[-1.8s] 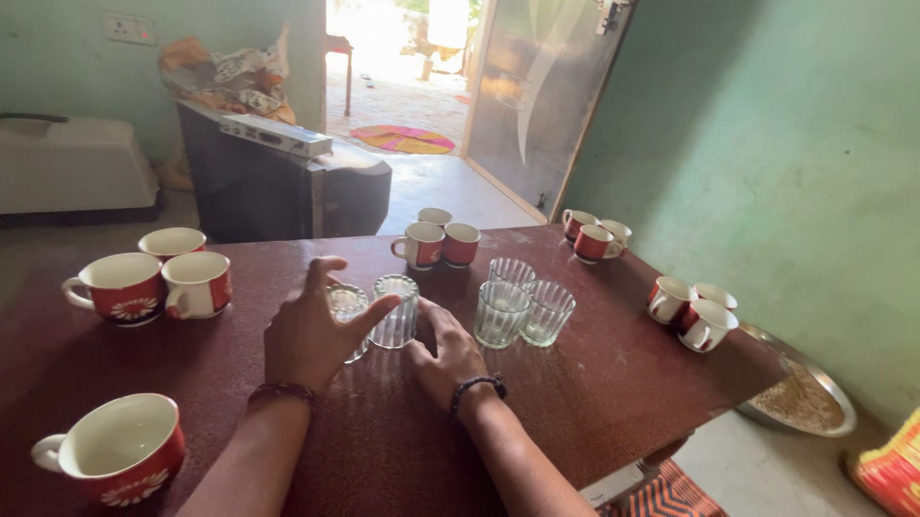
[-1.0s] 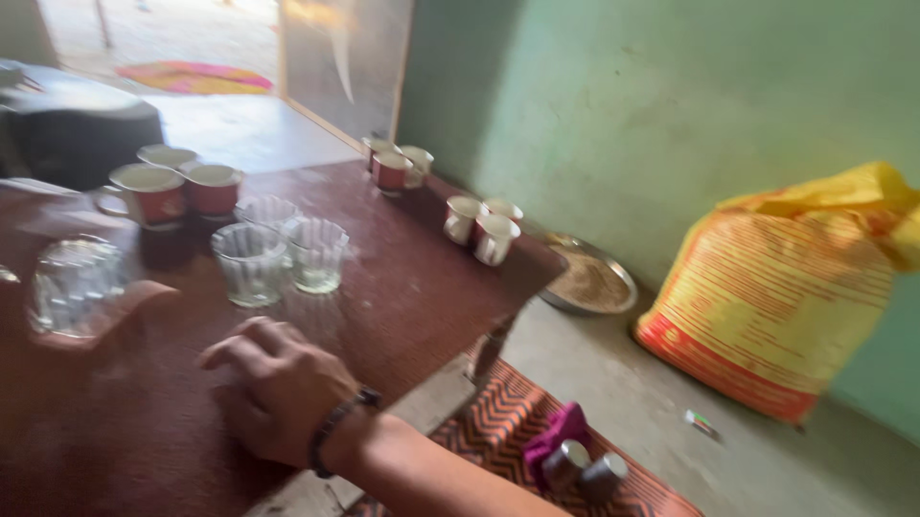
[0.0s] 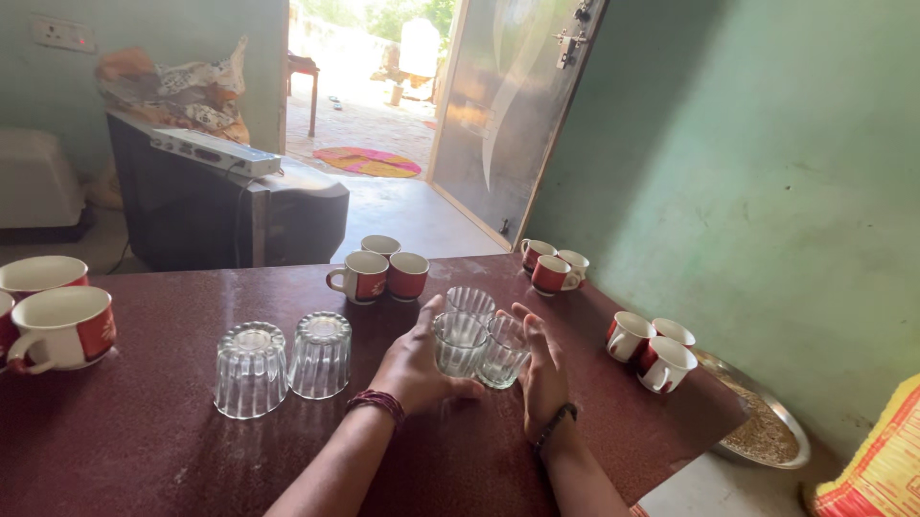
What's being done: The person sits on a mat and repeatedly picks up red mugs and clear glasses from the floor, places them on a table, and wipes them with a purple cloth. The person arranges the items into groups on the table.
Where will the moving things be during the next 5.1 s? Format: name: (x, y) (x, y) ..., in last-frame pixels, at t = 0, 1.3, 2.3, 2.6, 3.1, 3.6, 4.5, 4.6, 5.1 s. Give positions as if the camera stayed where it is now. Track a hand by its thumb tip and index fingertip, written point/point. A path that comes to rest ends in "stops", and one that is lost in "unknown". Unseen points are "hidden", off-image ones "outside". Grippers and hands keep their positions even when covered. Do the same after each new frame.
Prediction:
bunch of three clear glasses: (477, 340) (527, 320) (537, 315) (537, 309) (539, 310) (534, 320) stops
left hand: (481, 395)/(437, 292) (513, 363)/(478, 285) (515, 352)/(493, 305) (507, 341)/(497, 304) (511, 344)/(492, 297) (651, 398)/(644, 340) (695, 427)/(623, 313) stops
right hand: (533, 319)/(514, 307) (534, 358)/(587, 317) (554, 320)/(595, 306) (555, 318)/(594, 306) (566, 322)/(615, 309) (717, 350)/(758, 338) (699, 342)/(723, 332) (702, 341)/(726, 332) (734, 337)/(712, 333)

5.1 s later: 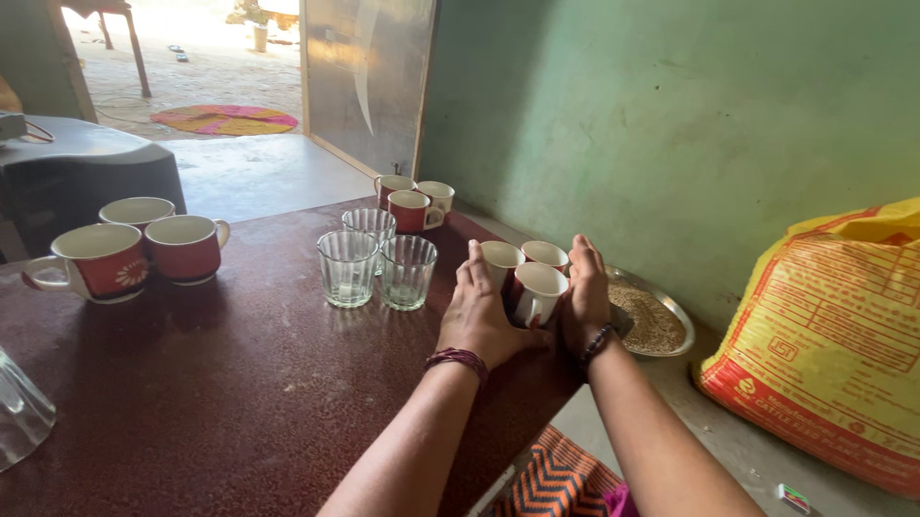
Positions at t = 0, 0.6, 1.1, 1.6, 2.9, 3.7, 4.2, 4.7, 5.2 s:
bunch of three clear glasses: (375, 260) (375, 260) (375, 260) (375, 260) (375, 260) (375, 260) (375, 260) (383, 268) (501, 283)
bunch of three red and white mugs: (526, 277) (525, 277) (536, 281) (546, 287) (551, 286) (548, 293) (546, 289) (530, 285) (624, 316)
left hand: (549, 346)/(463, 239) (545, 342)/(468, 241) (551, 347)/(474, 241) (553, 347)/(483, 246) (507, 306)/(492, 256) (493, 289)/(480, 258) (420, 188)/(406, 180) (388, 247)/(373, 227) (499, 267)/(500, 248)
right hand: (586, 238)/(573, 238) (564, 250)/(563, 240) (586, 264)/(588, 259) (597, 265)/(602, 265) (607, 258)/(595, 255) (569, 279)/(564, 241) (556, 299)/(538, 285) (532, 295)/(520, 284) (641, 326)/(617, 299)

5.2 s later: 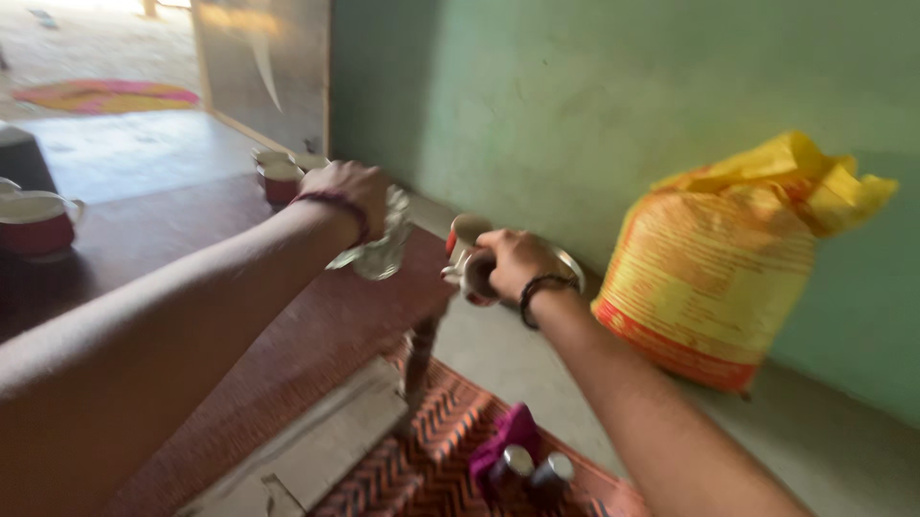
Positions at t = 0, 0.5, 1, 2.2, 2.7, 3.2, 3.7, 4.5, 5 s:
bunch of three clear glasses: (371, 241) (489, 425) outside hidden hidden hidden hidden outside hidden
bunch of three red and white mugs: (477, 261) (553, 418) outside hidden hidden hidden hidden outside outside
bunch of three red and white mugs: (287, 175) (287, 175) (287, 175) (287, 175) (287, 175) (295, 184) (312, 202) (475, 319) (526, 484)
left hand: (366, 226)/(370, 211) (505, 402)/(500, 400) (458, 516)/outside (371, 274)/(370, 255) (261, 232)/(204, 196) (235, 178)/(219, 164) (270, 190)/(263, 173) (422, 315)/(432, 282) (498, 447)/(503, 421)
right hand: (494, 269)/(476, 249) (555, 425)/(549, 414) outside (381, 260)/(382, 235) (282, 244)/(310, 178) (298, 175)/(292, 167) (330, 203)/(314, 189) (489, 314)/(478, 304) (522, 464)/(518, 460)

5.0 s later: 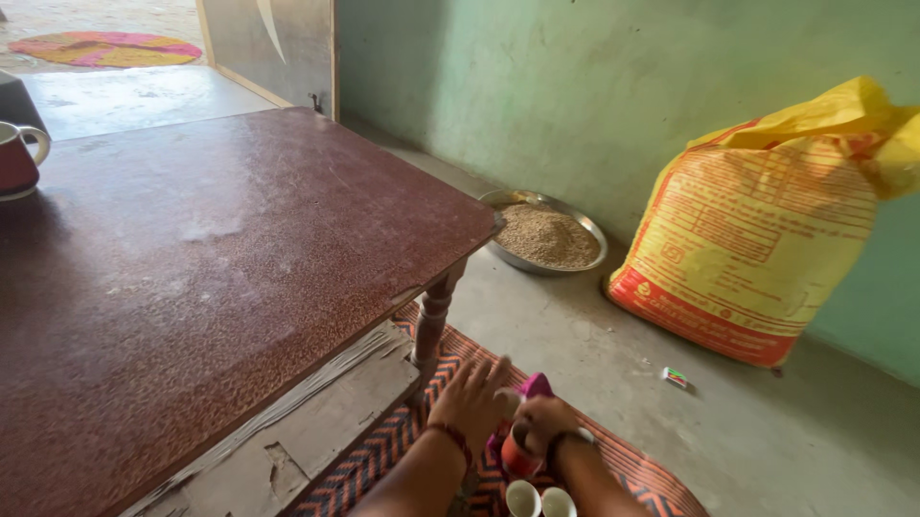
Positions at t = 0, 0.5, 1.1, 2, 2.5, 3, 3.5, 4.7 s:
bunch of three red and white mugs: (526, 445) (499, 425) (495, 461) stops
pair of red and white mugs: outside outside outside outside outside (7, 207) (326, 243) (470, 482)
red and white mug: (13, 161) (13, 161) (13, 161) (13, 161) outside (11, 169) (375, 221) (508, 502)
left hand: (498, 407)/(505, 381) (458, 472)/(458, 447) (474, 452)/(475, 446) outside outside outside (353, 224)/(333, 206) (480, 490)/(476, 486)
right hand: (524, 426)/(520, 422) (498, 431)/(490, 428) (515, 395)/(504, 388) outside outside outside (370, 244)/(343, 236) outside

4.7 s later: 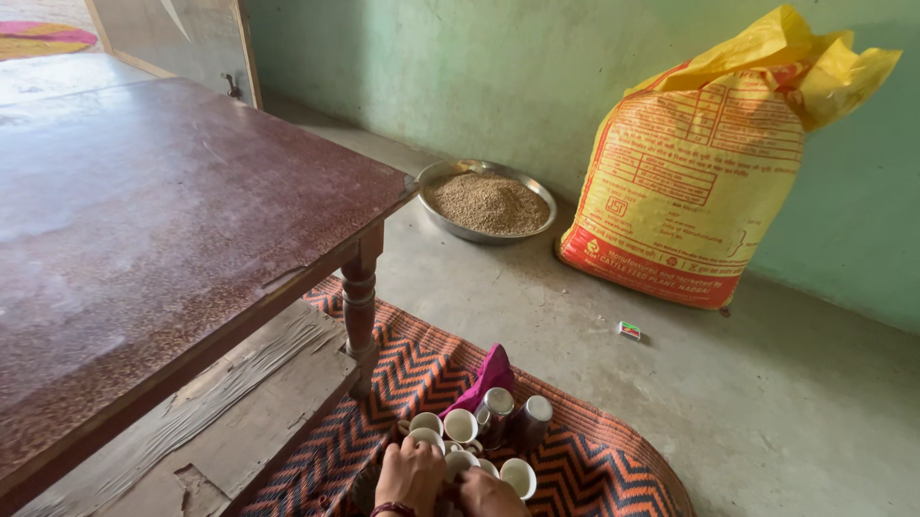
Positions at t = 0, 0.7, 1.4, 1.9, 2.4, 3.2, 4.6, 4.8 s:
pair of red and white mugs: (420, 457) (417, 478) hidden hidden hidden (422, 469) stops
clear ribbed glass: outside outside outside outside outside (29, 221) (569, 474) (565, 479)
clear ribbed glass: outside outside outside outside outside (197, 206) (596, 481) (592, 495)
left hand: (430, 463)/(427, 460) (439, 471)/(433, 445) (199, 221)/(192, 214) unknown
right hand: (460, 494)/(448, 491) (451, 481)/(447, 474) (219, 257)/(264, 257) unknown

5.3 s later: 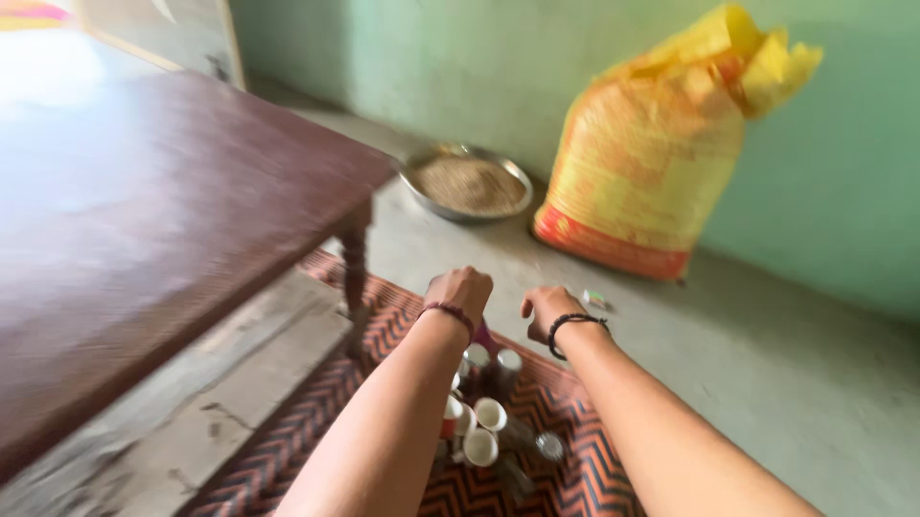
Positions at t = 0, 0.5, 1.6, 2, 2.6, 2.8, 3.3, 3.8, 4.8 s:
pair of red and white mugs: outside outside outside outside outside outside (386, 232) (495, 383) (471, 477)
red and white mug: outside outside outside outside outside outside (453, 213) (524, 372) (497, 504)
left hand: (472, 305)/(476, 296) outside unknown
right hand: (536, 331)/(525, 313) (165, 173)/(126, 147) unknown

